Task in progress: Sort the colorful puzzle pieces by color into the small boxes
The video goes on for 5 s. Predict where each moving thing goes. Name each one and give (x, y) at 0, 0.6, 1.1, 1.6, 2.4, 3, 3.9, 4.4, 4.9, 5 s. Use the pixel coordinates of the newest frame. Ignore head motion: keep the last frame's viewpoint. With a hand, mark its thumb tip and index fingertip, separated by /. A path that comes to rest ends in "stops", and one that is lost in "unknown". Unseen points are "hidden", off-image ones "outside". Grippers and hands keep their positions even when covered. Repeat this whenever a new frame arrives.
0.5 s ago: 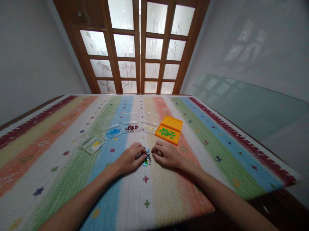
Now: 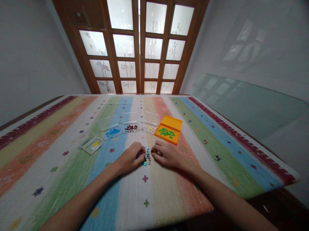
small dark brown puzzle piece: (144, 155) (129, 125) (129, 127) hidden hidden hidden hidden hidden hidden hidden
small dark brown puzzle piece: hidden hidden hidden hidden (151, 150) (129, 127) hidden hidden hidden hidden
small dark brown puzzle piece: hidden hidden hidden hidden hidden hidden (152, 148) (134, 130) (127, 127) hidden
left hand: (145, 155)/(144, 156) (129, 124)/(128, 126) (128, 125)/(129, 127) (125, 125)/(129, 124) (150, 150)/(149, 152) (127, 126)/(128, 127) (151, 151)/(151, 151) (134, 133)/(136, 133) (126, 126)/(129, 126) (124, 127)/(129, 125)
right hand: (154, 154)/(153, 155) (154, 154)/(152, 155) (154, 154)/(152, 155) (153, 152)/(152, 153) (152, 149)/(151, 151) (154, 154)/(151, 154) (152, 147)/(151, 150) (152, 149)/(152, 152) stops

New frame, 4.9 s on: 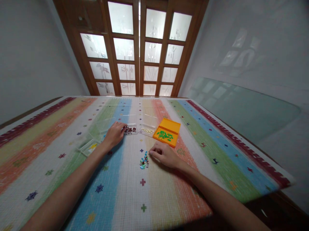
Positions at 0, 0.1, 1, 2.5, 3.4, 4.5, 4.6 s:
left hand: (125, 129)/(127, 128) (123, 129)/(128, 127) (144, 157)/(149, 155) (142, 158)/(146, 160) (143, 157)/(147, 160) (141, 157)/(146, 159) (140, 157)/(145, 159)

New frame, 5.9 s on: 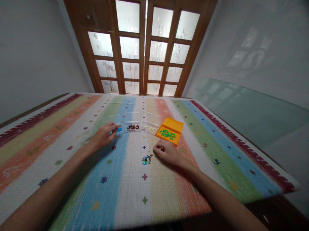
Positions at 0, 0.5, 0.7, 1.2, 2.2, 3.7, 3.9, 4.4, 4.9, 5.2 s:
pinch of blue puzzle pieces: (144, 161) (144, 161) (144, 161) (145, 161) (146, 158) (114, 127) hidden hidden hidden hidden
left hand: (117, 131)/(122, 130) (142, 165)/(148, 158) (143, 163)/(148, 160) (144, 164)/(148, 161) (144, 161)/(148, 163) (113, 128)/(115, 128) (115, 128)/(118, 128) (140, 160)/(143, 160) (142, 159)/(143, 160) (146, 158)/(147, 160)

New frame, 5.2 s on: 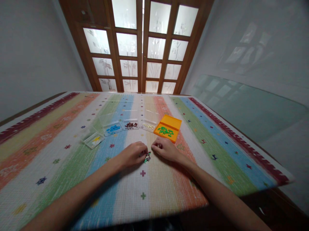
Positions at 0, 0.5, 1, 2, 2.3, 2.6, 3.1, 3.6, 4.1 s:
pinch of blue puzzle pieces: (146, 153) (144, 149) (112, 125) hidden hidden hidden hidden hidden hidden
small dark brown puzzle piece: hidden hidden hidden hidden hidden hidden (148, 153) (149, 148) (149, 146)
left hand: (145, 155)/(146, 157) (142, 152)/(144, 153) (113, 126)/(113, 124) (141, 156)/(145, 156) (138, 157)/(141, 159) (143, 153)/(144, 156) (147, 155)/(150, 157) (146, 148)/(149, 150) (147, 147)/(151, 147)
right hand: (153, 147)/(153, 150) (153, 147)/(153, 150) (153, 147)/(153, 150) (155, 148)/(152, 148) (153, 153)/(147, 153) (153, 153)/(147, 154) (154, 150)/(154, 150) (150, 148)/(151, 146) (149, 145)/(148, 144)

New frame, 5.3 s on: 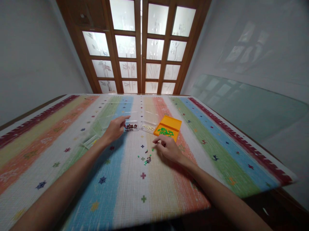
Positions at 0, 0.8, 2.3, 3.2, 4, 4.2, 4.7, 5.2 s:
small cream puzzle piece: hidden hidden (143, 161) (147, 156) (144, 128) (145, 131) (144, 147) (153, 130)
small cream puzzle piece: hidden hidden (150, 160) (150, 155) (151, 126) hidden hidden hidden
left hand: (124, 123)/(130, 119) (140, 157)/(142, 158) (140, 163)/(144, 163) (147, 158)/(148, 161) (143, 128)/(144, 129) (143, 133)/(145, 133) (143, 147)/(144, 148) (140, 155)/(143, 154)
right hand: (158, 146)/(154, 145) (155, 152)/(149, 150) (157, 162)/(151, 164) (153, 156)/(152, 158) (152, 127)/(149, 128) (147, 131)/(146, 135) (144, 148)/(144, 148) (153, 132)/(152, 132)

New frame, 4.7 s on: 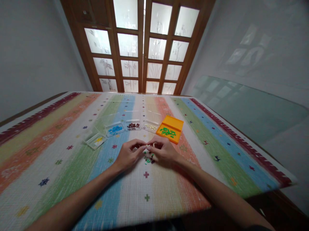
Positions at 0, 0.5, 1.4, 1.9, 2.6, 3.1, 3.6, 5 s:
small cream puzzle piece: (147, 146) (155, 129) hidden hidden hidden hidden hidden hidden
small green puzzle piece: (155, 150) (155, 150) (155, 150) (154, 150) (171, 132) hidden hidden hidden
left hand: (146, 147)/(147, 147) (143, 154)/(146, 154) (142, 153)/(144, 156) (142, 153)/(144, 155) (142, 153)/(144, 155) (141, 152)/(144, 153) (141, 151)/(144, 151) (142, 153)/(146, 153)
right hand: (147, 147)/(147, 147) (155, 131)/(154, 132) (157, 148)/(155, 148) (157, 150)/(157, 152) (172, 133)/(171, 134) (155, 149)/(152, 150) (155, 149)/(153, 151) (155, 156)/(151, 158)

